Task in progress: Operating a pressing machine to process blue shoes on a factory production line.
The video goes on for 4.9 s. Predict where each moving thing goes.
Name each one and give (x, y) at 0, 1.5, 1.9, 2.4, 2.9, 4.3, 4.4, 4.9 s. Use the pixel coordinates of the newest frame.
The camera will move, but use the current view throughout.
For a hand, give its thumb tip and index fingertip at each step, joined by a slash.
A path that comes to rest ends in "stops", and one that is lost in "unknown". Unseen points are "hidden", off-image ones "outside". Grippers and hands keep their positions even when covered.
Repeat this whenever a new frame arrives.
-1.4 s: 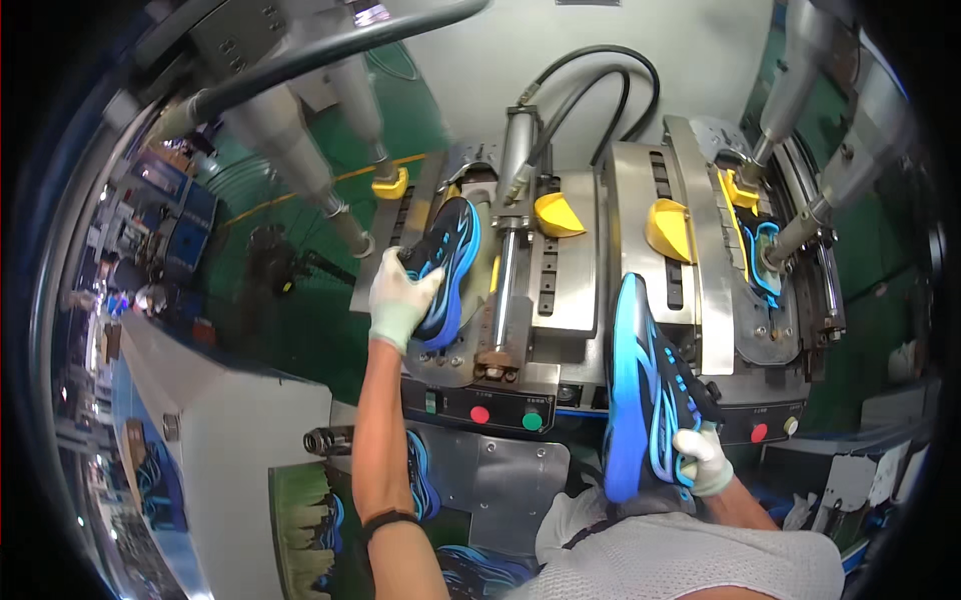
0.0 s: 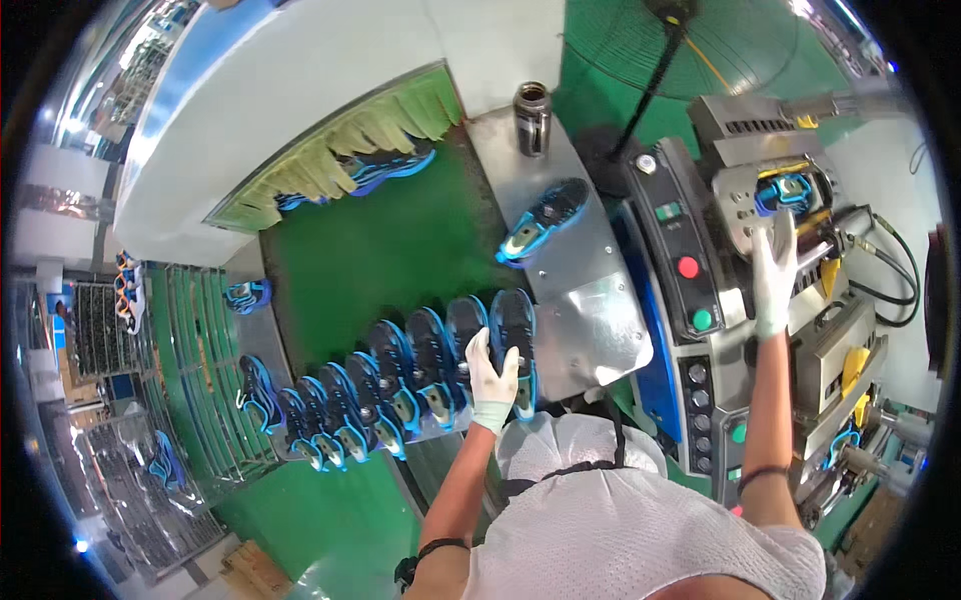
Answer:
black and blue sneaker: (841, 447) (841, 447) (841, 447) (824, 433) (822, 444) (595, 342) (595, 342) (584, 324)
black and blue sneaker: (300, 198) (388, 277) (722, 544) (719, 599) (763, 578) (832, 442) stops
left hand: (514, 350)/(484, 329) (400, 274)/(399, 264) (704, 483)/(751, 482) (818, 431)/(833, 393) (822, 425)/(828, 410) (551, 403)/(536, 357) (426, 380)/(410, 350) (274, 386)/(259, 387)
right hand: (761, 228)/(781, 209) (490, 372)/(520, 335) (655, 469)/(677, 447) (670, 591)/(679, 570) (720, 578)/(728, 563) (706, 399)/(735, 383) (661, 372)/(679, 357) (607, 355)/(617, 353)

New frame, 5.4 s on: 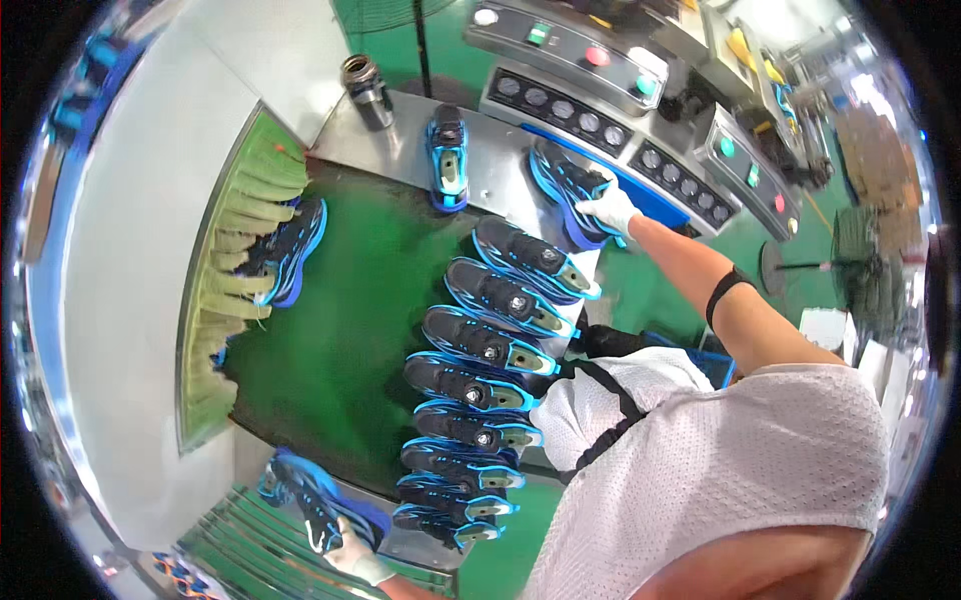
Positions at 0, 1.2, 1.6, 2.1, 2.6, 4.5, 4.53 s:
black and blue sneaker: (574, 192) (806, 454) (831, 440) hidden hidden hidden hidden
black and blue sneaker with white tag: (323, 502) (837, 388) (843, 383) hidden hidden hidden hidden
black and blue sneaker: (293, 250) (293, 250) (293, 250) (293, 250) (290, 251) (736, 93) (734, 88)
left hand: (340, 517)/(322, 528) (819, 399)/(828, 381) (779, 339)/(775, 330) (336, 297)/(315, 293) (307, 267)/(286, 256) outside outside
right hand: (577, 206)/(599, 187) (800, 462)/(795, 478) (816, 365)/(821, 366) (670, 258)/(671, 240) (678, 266)/(680, 261) (756, 131)/(731, 122) (753, 126)/(728, 117)

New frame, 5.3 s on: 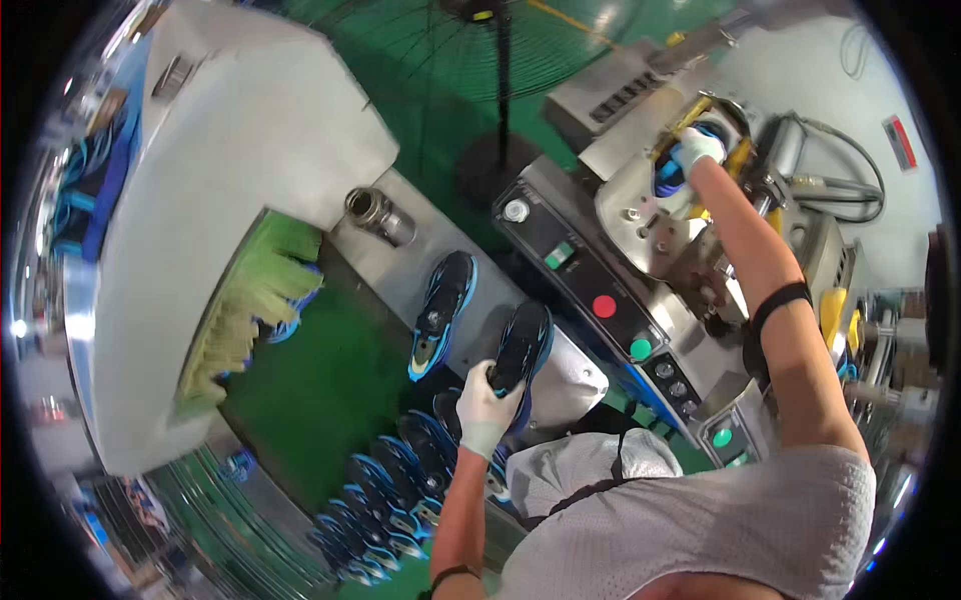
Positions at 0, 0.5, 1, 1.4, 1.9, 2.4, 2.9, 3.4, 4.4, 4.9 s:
black and blue sneaker: (458, 420) (458, 420) (458, 420) (458, 420) (447, 481) (426, 482) stops
black and blue sneaker: (520, 357) (494, 334) (487, 353) stops
black and blue sneaker: (683, 162) (681, 171) (723, 185) stops
black and blue sneaker: (402, 477) (402, 477) (402, 477) (402, 477) (402, 477) (402, 477) (402, 477) (402, 477) (407, 485) (375, 519)
black and blue sneaker: (381, 498) (381, 498) (381, 498) (381, 498) (381, 498) (381, 498) (381, 498) (381, 498) (380, 493) (351, 526)
black and blue sneaker: (375, 520) (375, 520) (375, 520) (375, 520) (375, 520) (375, 520) (375, 520) (375, 520) (356, 511) (337, 541)
black and blue sneaker: (362, 534) (362, 534) (362, 534) (362, 534) (362, 534) (362, 534) (359, 534) (330, 554) stops
black and blue sneaker: hidden (345, 550) (345, 550) (345, 550) (345, 550) (345, 550) (352, 540) (319, 562) stops
black and blue sneaker: hidden (331, 565) (331, 565) (331, 565) (327, 569) (329, 558) (332, 552) (301, 566) (309, 568) (309, 568)
left hand: (520, 383)/(493, 367) (511, 364)/(480, 340) (458, 443)/(442, 434) (464, 548)/(450, 545) (361, 571)/(342, 576) (351, 555)/(331, 564) (361, 557)/(350, 563) (324, 581)/(310, 588) (385, 515)/(367, 509) (346, 549)/(330, 546)
right hand: (676, 135)/(682, 144) (682, 157)/(688, 140) (588, 366)/(606, 316) (498, 442)/(496, 400) (431, 482)/(426, 445) (362, 548)/(367, 524) (360, 537)/(374, 537) (335, 556)/(335, 531) (412, 500)/(407, 481) (383, 522)/(386, 490)

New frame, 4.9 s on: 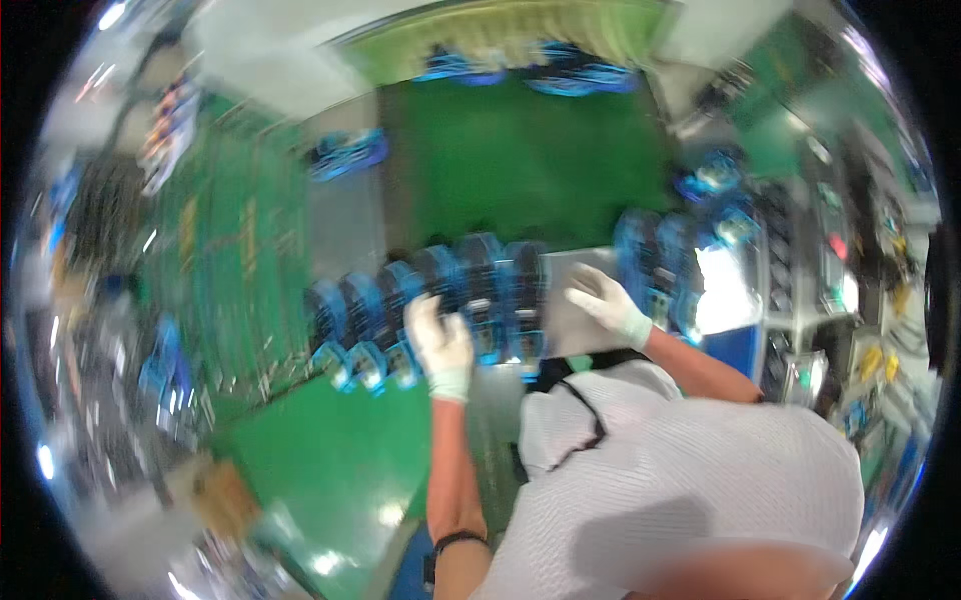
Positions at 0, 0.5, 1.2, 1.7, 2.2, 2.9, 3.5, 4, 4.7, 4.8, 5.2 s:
black and blue sneaker: (677, 270) (681, 278) (615, 288) (623, 273) stops
black and blue sneaker: (864, 419) (864, 419) (864, 419) (864, 419) (864, 419) (864, 419) (864, 419) (849, 405) (828, 383) (805, 363) (758, 293)
black and blue sneaker: (458, 67) (458, 67) (458, 67) (458, 67) (466, 77) (577, 168) (855, 382) (794, 523) (857, 415) (851, 411) (854, 429)
black and blue sneaker: (638, 262) (645, 256) (574, 277) (590, 267) stops
left hand: (454, 317)/(437, 300) (671, 306)/(664, 268) (578, 313)/(570, 293) (587, 257)/(583, 235) (452, 72)/(419, 56) (531, 120)/(535, 141) (835, 411)/(834, 412) (844, 404)/(861, 377) (820, 355)/(819, 340) (792, 341)/(789, 317) (716, 311)/(727, 274)
right hand: (573, 295)/(578, 270) (686, 314)/(701, 297) (587, 329)/(605, 305) (740, 383)/(743, 382) (666, 503)/(663, 505) (715, 315)/(717, 303) (800, 393)/(802, 386) (773, 525)/(767, 513) (854, 408)/(852, 407) (847, 400)/(847, 405) (850, 421)/(849, 427)

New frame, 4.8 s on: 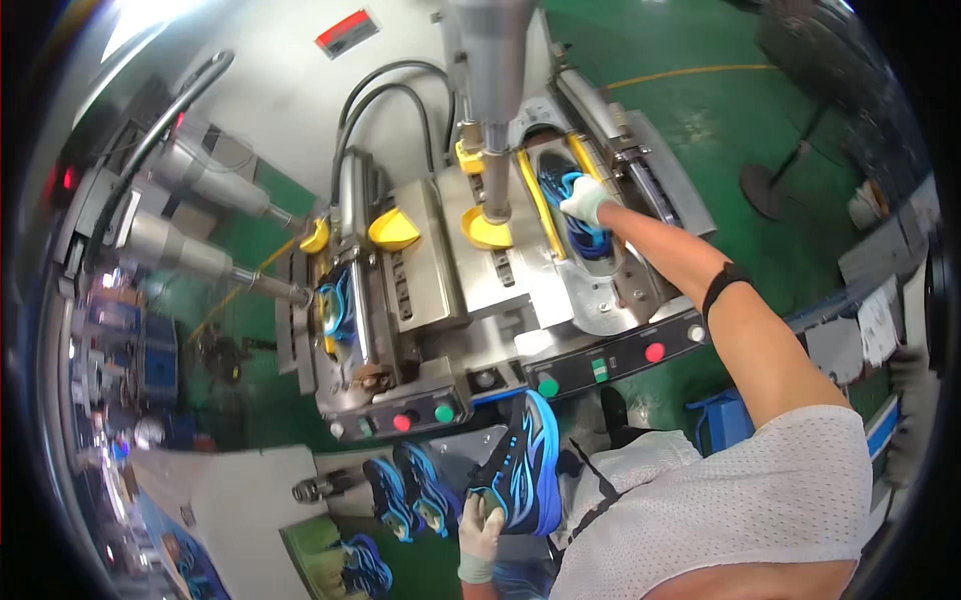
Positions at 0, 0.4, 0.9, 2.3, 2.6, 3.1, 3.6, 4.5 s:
black and blue sneaker: (497, 575) (497, 575) (497, 575) (499, 550) (502, 546) (489, 547) (486, 575) (486, 575)
black and blue sneaker: (520, 468) (484, 460) (474, 492) (532, 501) (546, 505) (545, 513) (528, 525) (538, 515)
black and blue sneaker: (575, 206) (583, 200) (474, 381) stops
left hand: (498, 509)/(482, 492) (516, 482)/(480, 482) (511, 569)/(483, 569) (515, 562)/(498, 566) (527, 557)/(504, 558) (522, 551)/(499, 554) (422, 503)/(401, 495) (440, 475)/(412, 476)
right hand: (565, 199)/(573, 186) (590, 170)/(599, 167) (548, 399)/(528, 363) (537, 499)/(536, 493) (555, 497)/(550, 496) (560, 497)/(559, 498) (552, 510)/(552, 508) (556, 514)/(557, 505)

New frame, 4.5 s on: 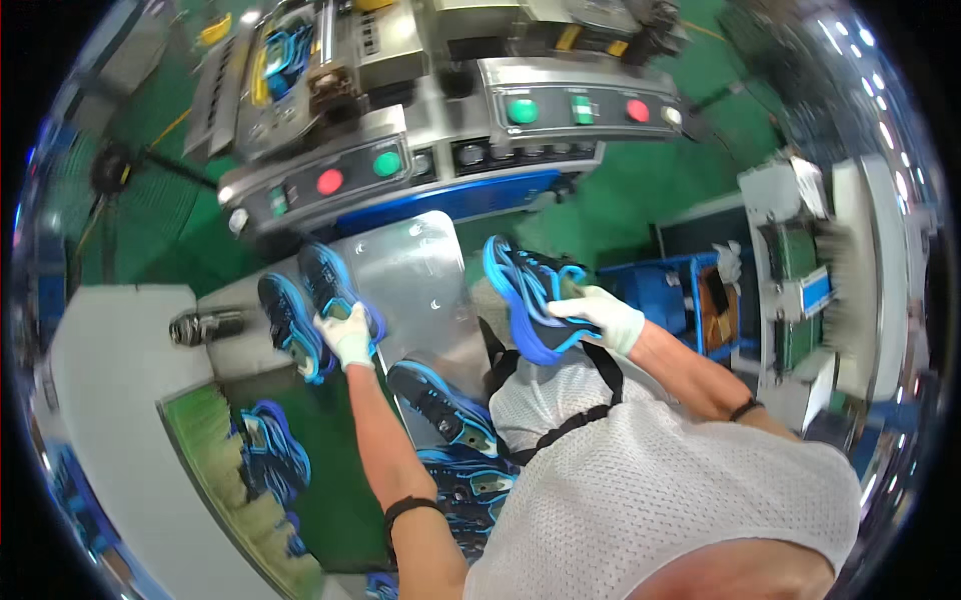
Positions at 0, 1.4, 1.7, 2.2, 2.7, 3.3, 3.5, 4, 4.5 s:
black and blue sneaker: (443, 405) (443, 405) (443, 405) (409, 415) (295, 318) (308, 326) stops
black and blue sneaker: (339, 295) (828, 239) (820, 254) (820, 254) (820, 254) hidden hidden hidden hidden
black and blue sneaker: (536, 297) (825, 311) (840, 323) hidden hidden hidden hidden hidden hidden
black and blue sneaker: (278, 447) (278, 447) (278, 447) (278, 447) (278, 447) (277, 458) (296, 466) (341, 423) (409, 140)
left hand: (358, 304)/(321, 309) (810, 261)/(806, 229) (514, 348)/(496, 336) (440, 416)/(403, 420) (324, 326)/(293, 318) (267, 468)/(265, 474) (281, 492)/(280, 487) (263, 430)/(275, 418) (215, 61)/(199, 58)
right hand: (551, 305)/(543, 300) (838, 311)/(850, 321) (703, 264)/(701, 237) (549, 297)/(540, 261) (553, 286)/(549, 253) (528, 307)/(525, 276) (452, 343)/(440, 308) (339, 449)/(324, 397) (468, 116)/(435, 118)

